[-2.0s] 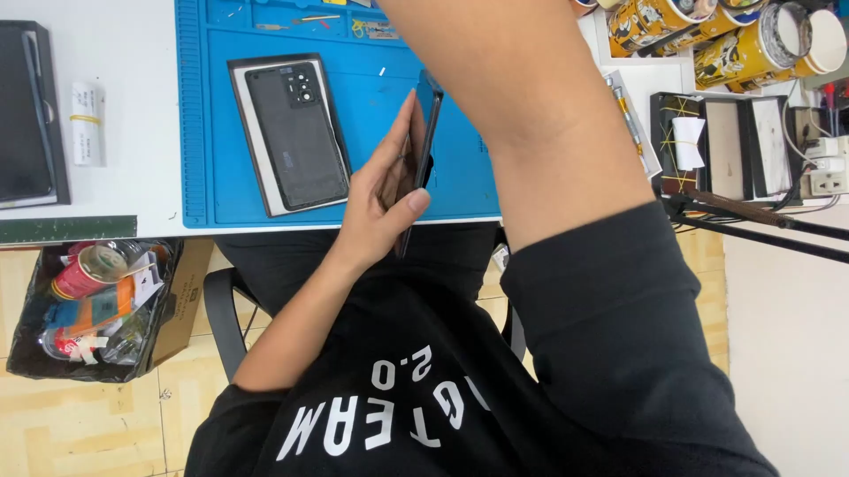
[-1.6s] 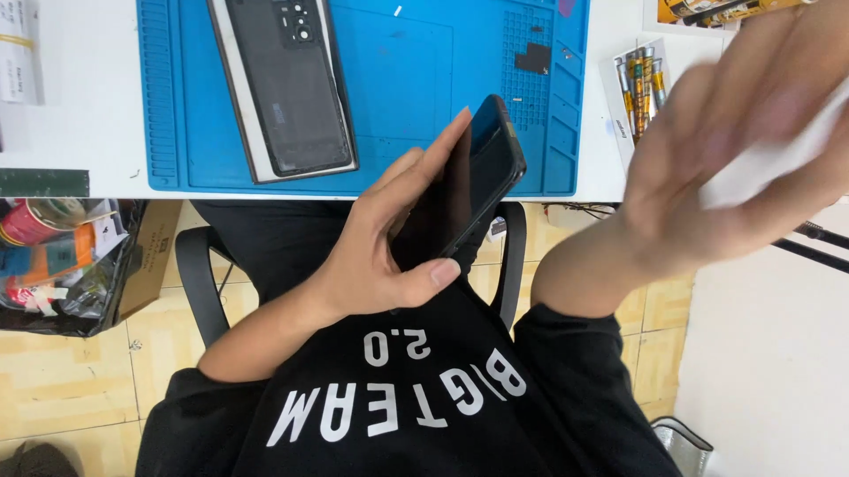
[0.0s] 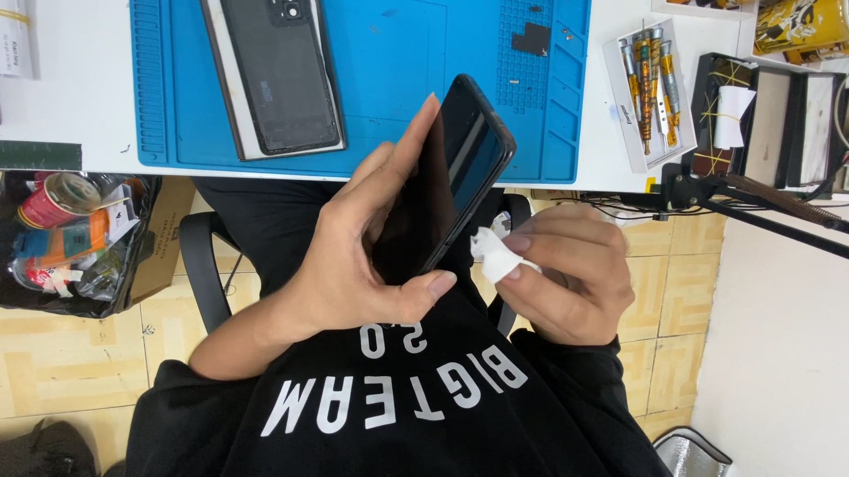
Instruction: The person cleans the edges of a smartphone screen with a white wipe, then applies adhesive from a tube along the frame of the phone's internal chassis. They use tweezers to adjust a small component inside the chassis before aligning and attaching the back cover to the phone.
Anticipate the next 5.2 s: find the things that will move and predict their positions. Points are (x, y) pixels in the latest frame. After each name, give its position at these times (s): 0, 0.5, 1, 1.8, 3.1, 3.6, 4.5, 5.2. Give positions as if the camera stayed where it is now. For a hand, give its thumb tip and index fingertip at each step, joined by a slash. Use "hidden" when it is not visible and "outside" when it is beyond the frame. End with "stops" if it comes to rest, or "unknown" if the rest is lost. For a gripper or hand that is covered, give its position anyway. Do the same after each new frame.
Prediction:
black smartphone with open back: (444, 183) (437, 187) (427, 188) (419, 200) (423, 198) (421, 185) (331, 178) (427, 89)
white wipe: (496, 256) (474, 237) (566, 245) (512, 280) (479, 274) (477, 263) hidden hidden
left hand: (455, 279)/(425, 111) (448, 271)/(415, 111) (438, 269)/(401, 114) (458, 271)/(350, 130) (460, 261)/(341, 133) (467, 265)/(356, 113) (361, 245)/(335, 94) (491, 164)/(370, 17)
right hand: (494, 257)/(508, 264) (472, 241)/(460, 248) (577, 254)/(565, 262) (505, 274)/(523, 271) (457, 272)/(474, 256) (466, 256)/(472, 247) outside (496, 127)/(434, 91)

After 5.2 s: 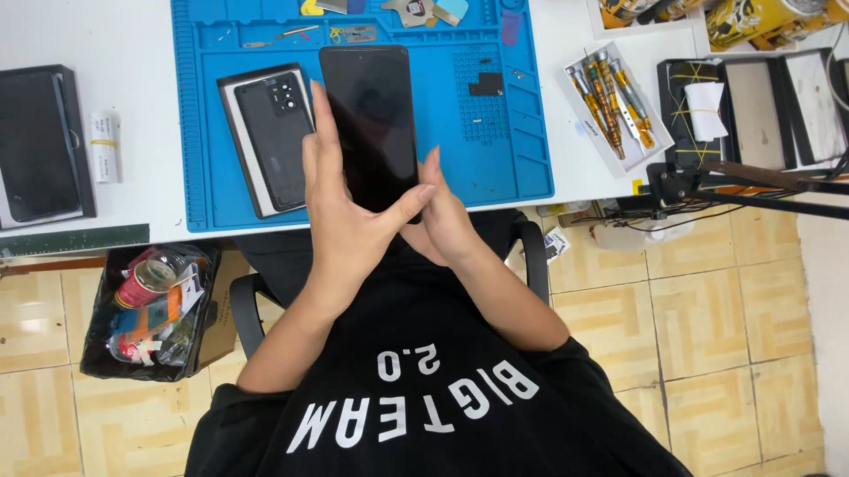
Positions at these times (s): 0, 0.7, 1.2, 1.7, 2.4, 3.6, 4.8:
black smartphone with open back: (373, 130) (403, 194) (398, 224) (393, 225) (451, 157) (399, 131) (402, 132)
dark phone back cover: (276, 139) (276, 139) (276, 139) (276, 139) (276, 139) (268, 146) (232, 127)
left hand: (428, 176)/(306, 87) (421, 205)/(372, 146) (423, 228)/(371, 169) (421, 233)/(366, 172) (301, 180)/(254, 139) (291, 161)/(240, 141) (195, 148)/(186, 119)
right hand: (437, 149)/(398, 134) (477, 193)/(417, 186) (473, 224)/(421, 221) (471, 224)/(418, 223) (474, 178)/(428, 159) (400, 180)/(425, 129) outside

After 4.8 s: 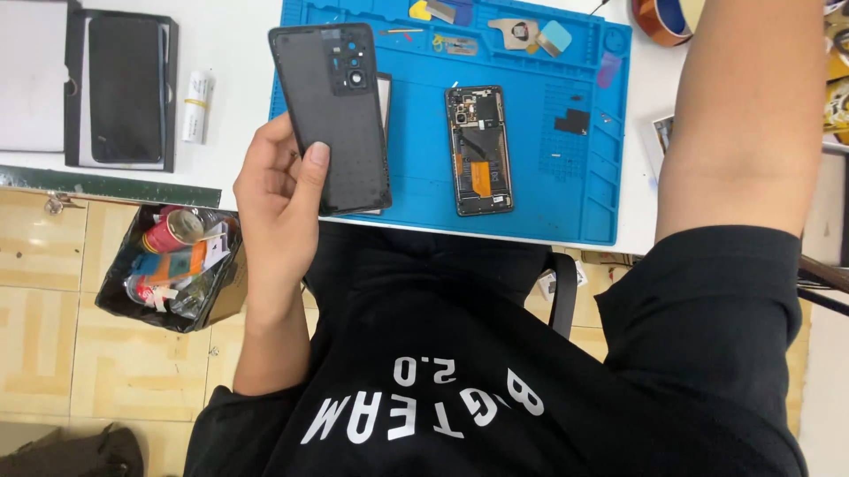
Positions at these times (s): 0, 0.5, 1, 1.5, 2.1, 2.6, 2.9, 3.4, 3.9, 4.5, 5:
dark phone back cover: (332, 119) (339, 135) (343, 141) stops
purple and white adhesive tube: hidden hidden hidden (562, 291) (635, 221) (573, 93) (559, 93) (560, 93) (560, 94) (565, 95) (568, 102)
small white tube cap: hidden hidden hidden (506, 290) (464, 209) (541, 159) (541, 148) stops
left hand: (316, 144)/(313, 114) (332, 137)/(313, 103) (486, 234)/(473, 185) (512, 292)/(496, 289) (463, 196)/(457, 239) (551, 148)/(532, 173) (552, 141)/(534, 159) (555, 134)/(538, 155) (555, 133)/(539, 153) (555, 131)/(542, 155) (556, 134)/(543, 159)

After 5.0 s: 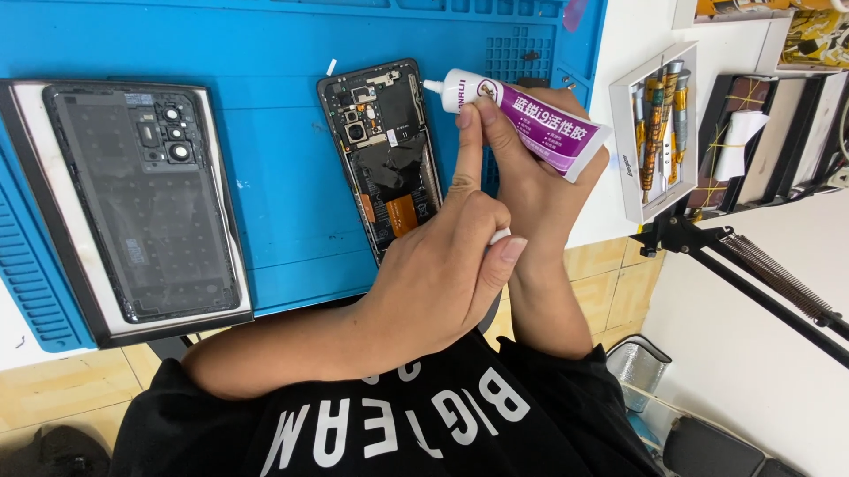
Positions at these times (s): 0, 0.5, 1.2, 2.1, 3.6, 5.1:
purple and white adhesive tube: (525, 121) (528, 129) (529, 147) (528, 155) (530, 186) (533, 223)
small white tube cap: (500, 236) (501, 245) (502, 262) (503, 268) (504, 298) (508, 336)
left hand: (519, 243)/(494, 243) (521, 249)/(494, 253) (523, 269)/(496, 268) (522, 276)/(495, 279) (522, 306)/(496, 305) (524, 347)/(498, 343)
right hand: (482, 101)/(505, 100) (482, 110)/(505, 113) (486, 130)/(509, 130) (487, 138)/(509, 134) (492, 171)/(515, 164) (497, 209)/(516, 201)

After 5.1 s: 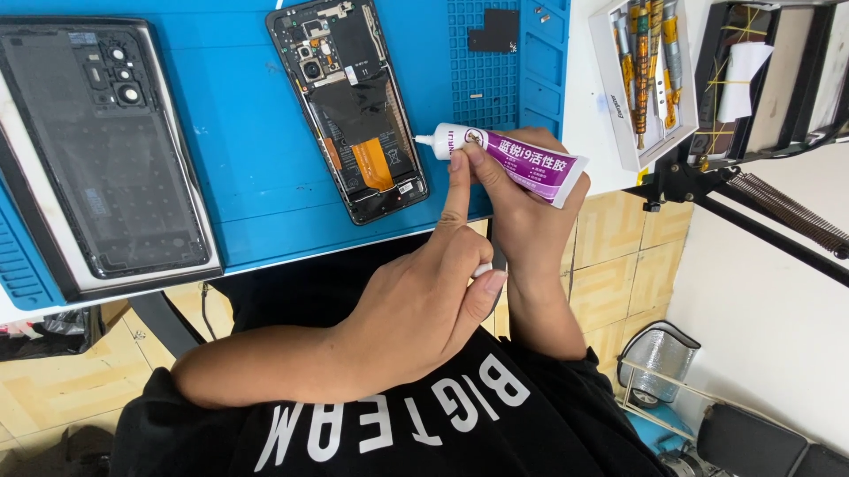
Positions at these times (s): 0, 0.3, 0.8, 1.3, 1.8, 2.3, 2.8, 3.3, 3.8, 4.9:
purple and white adhesive tube: (508, 159) (510, 164) (511, 176) (514, 186) (516, 199) (519, 209) (518, 215) (507, 217) (496, 221) (470, 230)
small white tube cap: (482, 270) (483, 276) (483, 288) (486, 296) (486, 307) (485, 316) (480, 325) (471, 330) (457, 336) (430, 351)
left hand: (497, 278)/(473, 281) (501, 285)/(476, 290) (501, 296)/(473, 303) (502, 304)/(475, 310) (501, 315)/(475, 321) (500, 326)/(472, 329) (496, 334)/(467, 336) (488, 339)/(457, 342) (472, 345)/(444, 348) (444, 359)/(414, 362)
right hand: (469, 145)/(489, 136) (472, 153)/(492, 144) (470, 164)/(491, 156) (473, 175)/(494, 166) (479, 187)/(495, 178) (480, 199)/(497, 191) (478, 206)/(495, 194) (467, 210)/(485, 198) (454, 216)/(473, 203) (427, 227)/(447, 214)

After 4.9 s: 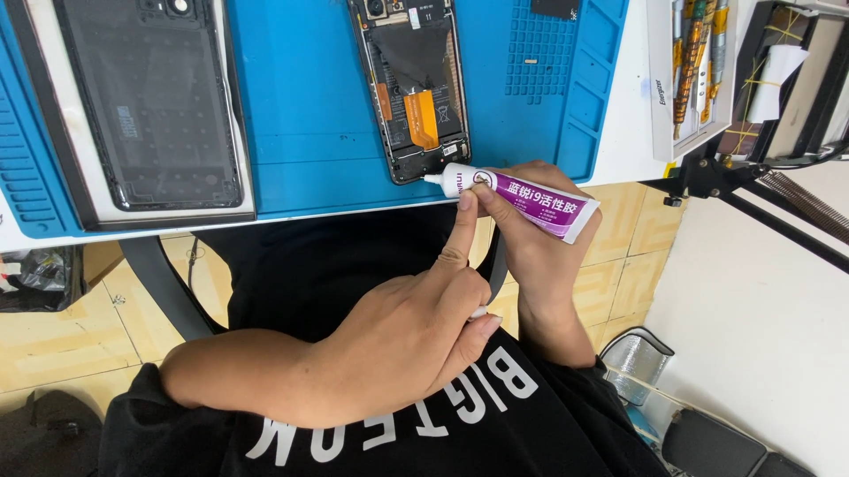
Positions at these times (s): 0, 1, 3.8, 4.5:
purple and white adhesive tube: (520, 196) (490, 195) (601, 176) (567, 175)
small white tube cap: (479, 313) (442, 316) (258, 53) hidden
left hand: (495, 321)/(461, 323) (456, 324)/(422, 325) (416, 194)/(312, 219) (392, 226)/(378, 250)
right hand: (475, 190)/(497, 177) (446, 187)/(467, 175) (594, 186)/(590, 170) (565, 192)/(558, 147)

